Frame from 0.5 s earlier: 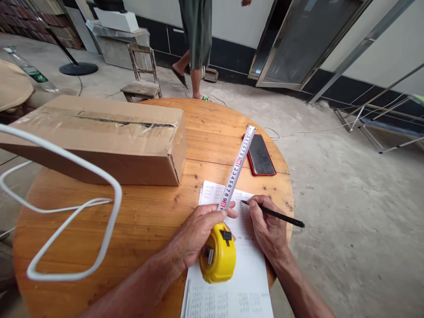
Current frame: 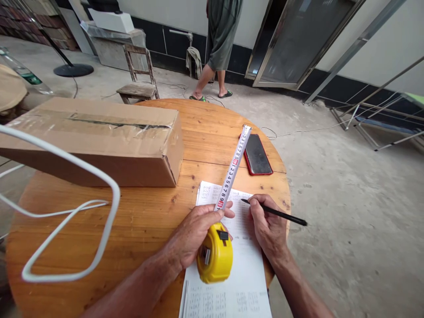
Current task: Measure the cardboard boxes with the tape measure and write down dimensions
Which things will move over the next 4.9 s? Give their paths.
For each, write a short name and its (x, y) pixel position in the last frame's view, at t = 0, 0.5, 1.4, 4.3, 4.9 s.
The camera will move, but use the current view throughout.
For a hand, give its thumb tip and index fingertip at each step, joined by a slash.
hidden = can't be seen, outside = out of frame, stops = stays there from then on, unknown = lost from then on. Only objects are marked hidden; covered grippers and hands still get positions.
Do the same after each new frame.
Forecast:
yellow tape measure: (215, 254) (215, 253) (215, 253) (199, 224) (197, 222)
black pen: (274, 212) (270, 211) (269, 212) (222, 171) (231, 181)
left hand: (228, 210)/(235, 215) (229, 210)/(235, 216) (230, 209)/(235, 215) (200, 185)/(211, 189) (201, 186)/(207, 187)
right hand: (253, 201)/(249, 205) (251, 201)/(247, 205) (250, 202)/(246, 206) (223, 174)/(229, 173) (247, 184)/(242, 186)

